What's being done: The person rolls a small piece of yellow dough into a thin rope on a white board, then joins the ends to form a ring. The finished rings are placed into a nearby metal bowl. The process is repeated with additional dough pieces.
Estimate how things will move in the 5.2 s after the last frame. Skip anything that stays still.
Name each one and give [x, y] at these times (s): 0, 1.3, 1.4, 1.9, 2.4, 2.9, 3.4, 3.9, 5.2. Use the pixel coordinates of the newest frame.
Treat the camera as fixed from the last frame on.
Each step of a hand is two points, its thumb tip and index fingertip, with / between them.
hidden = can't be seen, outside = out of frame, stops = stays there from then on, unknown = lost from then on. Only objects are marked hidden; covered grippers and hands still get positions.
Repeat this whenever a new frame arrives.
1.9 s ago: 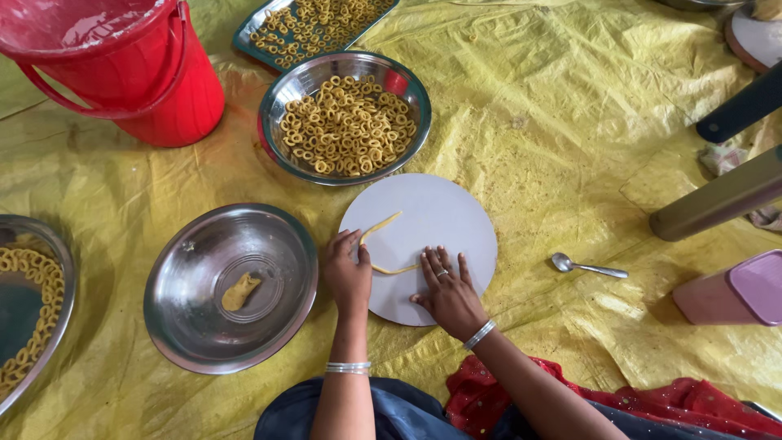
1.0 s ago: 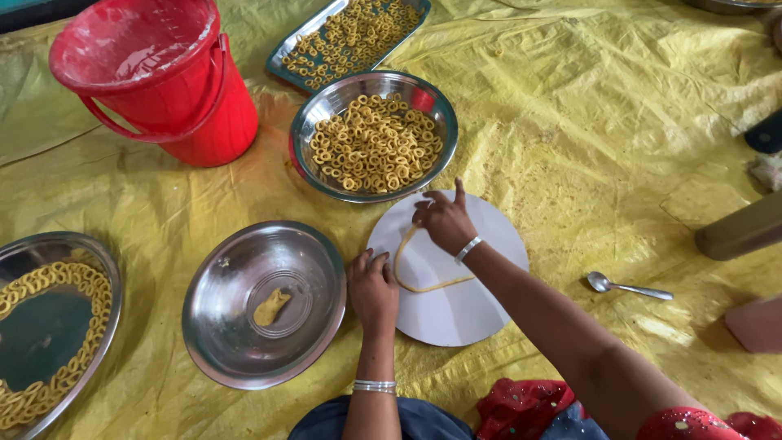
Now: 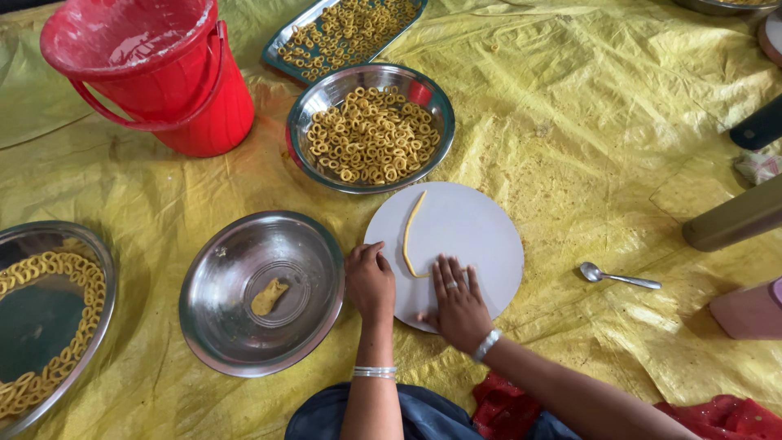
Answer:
short yellow dough piece: hidden hidden [434, 254] [441, 246] hidden hidden hidden hidden [462, 265]
left hand: [379, 255]/[381, 246] [404, 267]/[402, 260] [401, 269]/[399, 262] [386, 266]/[388, 256] [388, 250]/[354, 226] [386, 249]/[357, 222] [387, 247]/[359, 221] [387, 250]/[357, 222] [385, 250]/[352, 223]
right hand: [414, 312]/[438, 259] [414, 293]/[441, 246] [416, 281]/[439, 233] [428, 263]/[446, 216] [433, 278]/[437, 228] [428, 276]/[440, 229] [416, 306]/[424, 257] [419, 310]/[421, 259] [473, 239]/[488, 207]

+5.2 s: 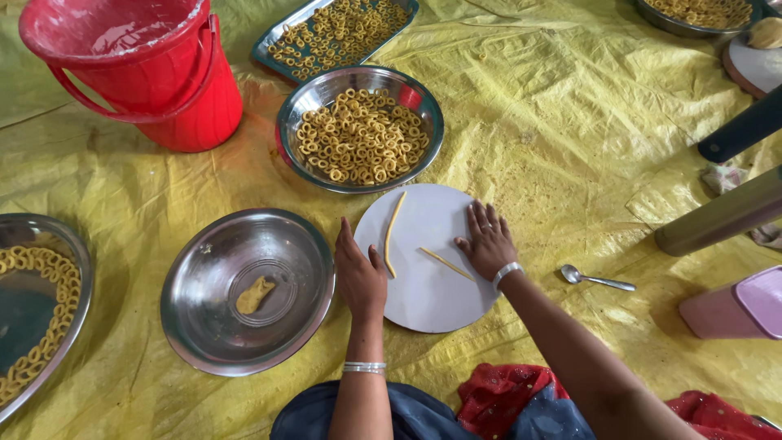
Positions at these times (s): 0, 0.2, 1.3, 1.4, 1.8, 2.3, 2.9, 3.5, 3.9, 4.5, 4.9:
short yellow dough piece: [446, 263] [446, 263] [434, 252] [434, 252] [424, 259] [417, 264] [417, 261] [424, 268] [426, 275] [428, 284] [425, 285]
left hand: [372, 246]/[340, 219] [370, 246]/[338, 220] [437, 258]/[449, 269] [428, 255]/[438, 256] [417, 253]/[420, 247] [413, 253]/[415, 246] [413, 250]/[414, 243] [421, 259]/[420, 250] [423, 269]/[416, 242] [423, 279]/[409, 236] [425, 279]/[410, 240]
right hand: [458, 237]/[473, 206] [471, 254]/[492, 223] [446, 247]/[449, 247] [447, 256]/[454, 247] [444, 260]/[445, 253] [440, 264]/[440, 261] [437, 261]/[435, 257] [430, 270]/[429, 261] [431, 271]/[429, 263] [438, 278]/[426, 271] [440, 273]/[430, 261]

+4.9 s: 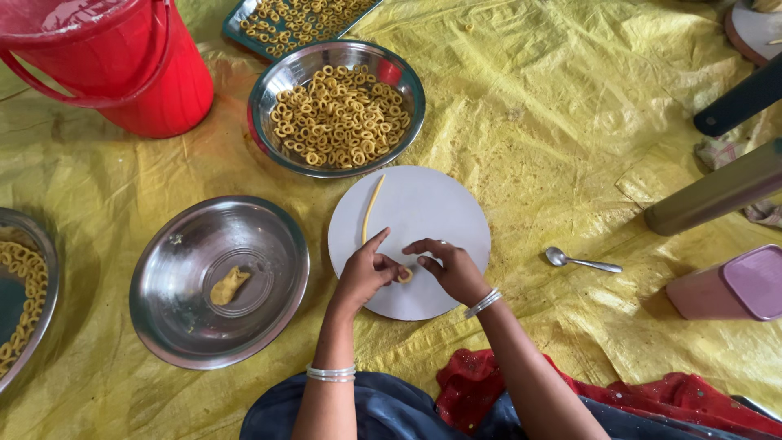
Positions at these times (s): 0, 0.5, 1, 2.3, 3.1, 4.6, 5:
long yellow dough rope: [367, 216] [367, 216] [367, 216] [367, 216] [367, 216] [367, 216] [369, 248]
short yellow dough piece: [404, 275] [405, 272] [402, 263] [386, 374] hidden hidden hidden
left hand: [402, 269]/[388, 228] [404, 273]/[395, 240] [396, 259]/[397, 249] [366, 233]/[366, 222] [356, 231]/[360, 224] [355, 237]/[356, 232] [359, 244]/[353, 238]
right hand: [418, 262]/[408, 250] [426, 257]/[425, 252] [434, 243]/[429, 235] [390, 346]/[383, 338] [392, 375]/[390, 368] [369, 262]/[378, 245] [371, 277]/[374, 271]

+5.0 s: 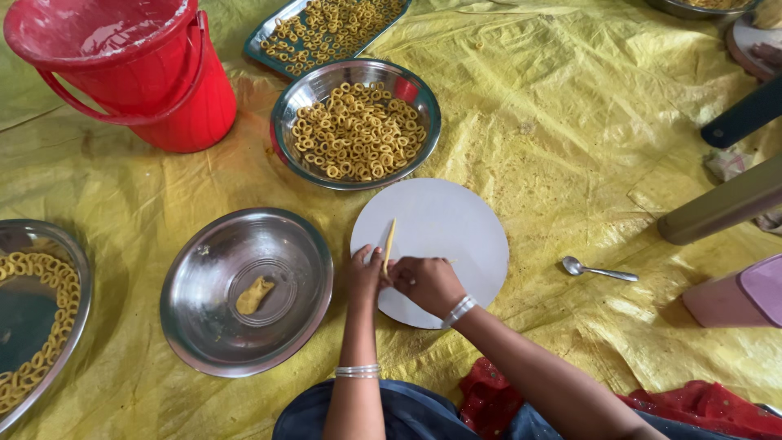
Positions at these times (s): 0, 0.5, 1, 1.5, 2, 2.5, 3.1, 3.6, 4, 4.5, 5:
long yellow dough rope: [387, 254] [400, 252] [400, 253] [398, 253] [401, 256] [401, 252] [393, 258] [396, 268] [391, 258] [394, 251] [394, 259]
left hand: [379, 250]/[371, 245] [381, 253]/[353, 242] [376, 252]/[373, 245] [376, 250]/[375, 243] [387, 253]/[386, 232] [383, 255]/[378, 236] [371, 257]/[368, 234] [372, 251]/[370, 229] [370, 248]/[367, 228] [375, 258]/[370, 236] [383, 257]/[376, 242]
right hand: [393, 282]/[396, 276] [452, 246]/[449, 239] [453, 239]/[453, 237] [448, 240]/[436, 235] [417, 286]/[436, 239] [449, 238]/[463, 208] [388, 237]/[407, 186] [400, 258]/[417, 208] [391, 257]/[408, 207] [384, 222]/[402, 178] [396, 255]/[414, 211]

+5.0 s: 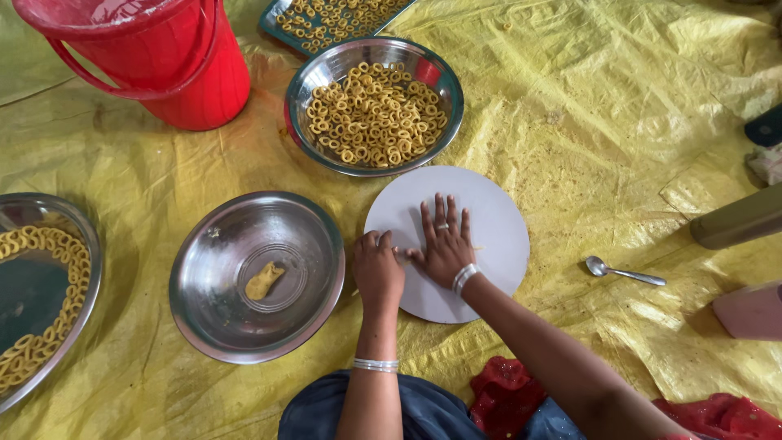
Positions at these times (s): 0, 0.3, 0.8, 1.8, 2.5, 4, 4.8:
long yellow dough rope: [406, 254] [417, 254] [416, 256] [400, 259] [401, 260] [428, 237] [429, 251]
left hand: [395, 252]/[389, 236] [405, 261]/[392, 241] [403, 262]/[402, 260] [382, 256]/[384, 234] [387, 255]/[384, 238] [399, 254]/[398, 240] [401, 248]/[407, 230]
right hand: [409, 250]/[429, 205] [415, 200]/[433, 167] [416, 213]/[443, 173] [390, 276]/[406, 223] [404, 255]/[418, 209] [439, 235]/[464, 195] [471, 251]/[469, 233]

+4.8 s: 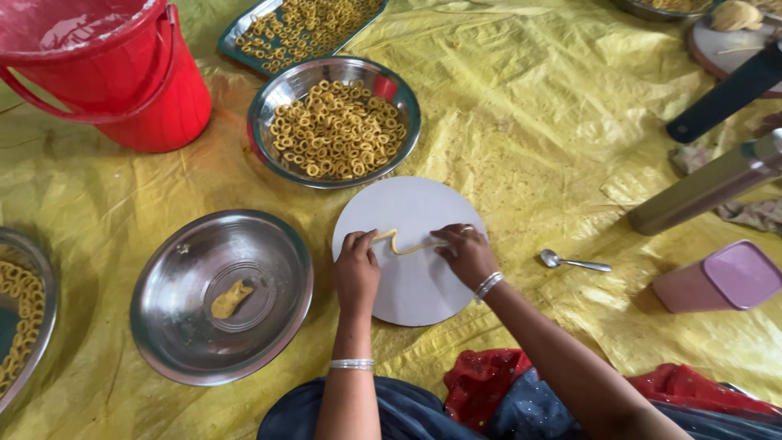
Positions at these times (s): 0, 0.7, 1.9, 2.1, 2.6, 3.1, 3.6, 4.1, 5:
left hand: [371, 249]/[376, 231] [424, 258]/[420, 248] [421, 261]/[423, 256] [417, 259]/[426, 262] [398, 265]/[407, 271] [406, 267]/[413, 273] [403, 270]/[410, 276] [406, 263]/[414, 269] [343, 306]/[330, 312]
right hand: [437, 249]/[434, 232] [457, 262]/[443, 238] [447, 263]/[446, 234] [443, 267]/[475, 220] [427, 286]/[447, 248] [430, 284]/[455, 243] [426, 288]/[450, 248] [431, 283]/[450, 243] [453, 260]/[428, 250]

